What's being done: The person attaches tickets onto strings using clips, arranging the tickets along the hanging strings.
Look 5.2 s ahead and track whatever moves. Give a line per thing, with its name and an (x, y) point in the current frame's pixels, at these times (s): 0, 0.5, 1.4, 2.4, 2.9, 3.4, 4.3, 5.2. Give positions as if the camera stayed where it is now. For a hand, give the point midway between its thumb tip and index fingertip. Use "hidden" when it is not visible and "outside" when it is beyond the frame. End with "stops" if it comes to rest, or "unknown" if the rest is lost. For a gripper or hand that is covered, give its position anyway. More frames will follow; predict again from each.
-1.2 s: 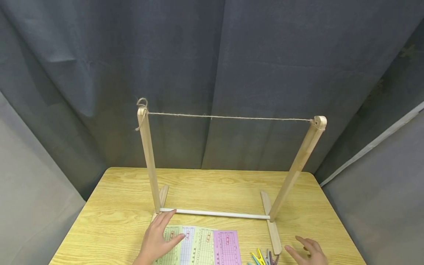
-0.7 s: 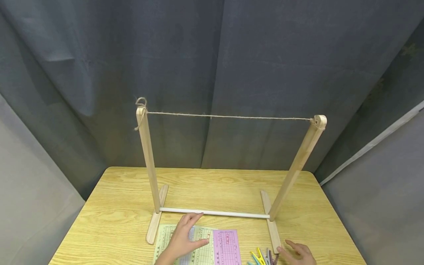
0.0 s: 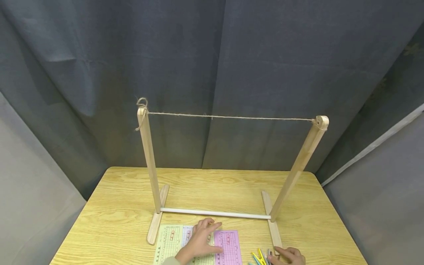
pink ticket: (228, 248) (228, 248) (230, 248) (230, 248) (230, 248) (232, 247) (224, 229) (212, 207)
gray clip: (269, 256) (269, 256) (269, 254) (270, 256) (273, 253) (276, 251) (270, 237) (267, 228)
left hand: (228, 233) (231, 236) (234, 240) (235, 239) (234, 240) (234, 239) (227, 217) (213, 208)
right hand: (277, 247) (274, 248) (271, 248) (275, 248) (282, 240) (280, 236) (270, 230) (271, 221)

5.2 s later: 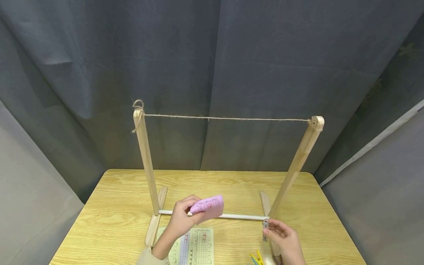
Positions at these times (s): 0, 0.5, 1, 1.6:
pink ticket: (209, 208) (202, 203) (191, 192) (175, 176)
gray clip: (265, 229) (266, 219) (263, 201) (260, 182)
left hand: (211, 210) (203, 193) (192, 181) (175, 164)
right hand: (269, 222) (270, 213) (267, 195) (265, 178)

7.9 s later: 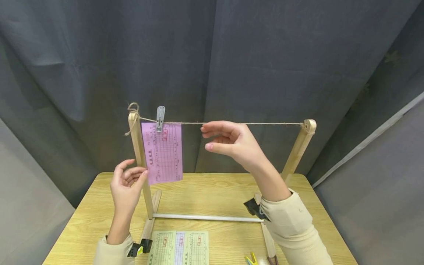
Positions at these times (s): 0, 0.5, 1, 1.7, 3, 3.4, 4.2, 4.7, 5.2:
left hand: (149, 165) (152, 180) (173, 194) (194, 212) (205, 230) (206, 231) (204, 237) (203, 237) (205, 232)
right hand: (211, 138) (233, 166) (246, 191) (252, 212) (255, 248) (255, 251) stops

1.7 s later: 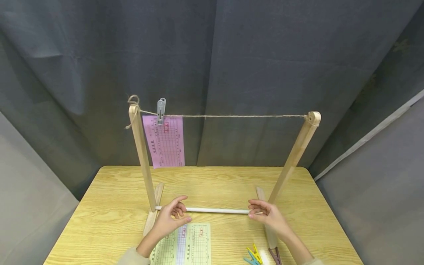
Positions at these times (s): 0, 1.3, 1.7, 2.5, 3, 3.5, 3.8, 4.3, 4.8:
yellow clip: (256, 255) (256, 255) (254, 251) (255, 250) (256, 250) (259, 249) (260, 248) (260, 245) (259, 240)
left hand: (196, 206) (207, 223) (208, 223) (206, 230) (205, 230) (207, 225) (205, 222) (205, 219) (204, 217)
right hand: (254, 206) (257, 240) (257, 243) (258, 247) (257, 246) (259, 244) (259, 243) (260, 240) (261, 234)

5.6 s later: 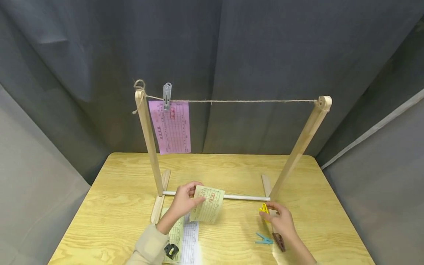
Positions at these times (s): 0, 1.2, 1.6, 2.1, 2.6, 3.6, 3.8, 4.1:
pale yellow ticket: (207, 205) (207, 185) (207, 173) (207, 163) (208, 154) (207, 140) (206, 138) (207, 136)
yellow clip: (264, 211) (261, 181) (261, 168) (259, 157) (255, 142) (245, 110) (241, 103) (235, 91)
left hand: (211, 191) (208, 173) (207, 161) (207, 149) (206, 139) (204, 125) (204, 123) (205, 120)
right hand: (266, 205) (264, 176) (264, 165) (263, 153) (258, 138) (249, 107) (245, 99) (240, 88)

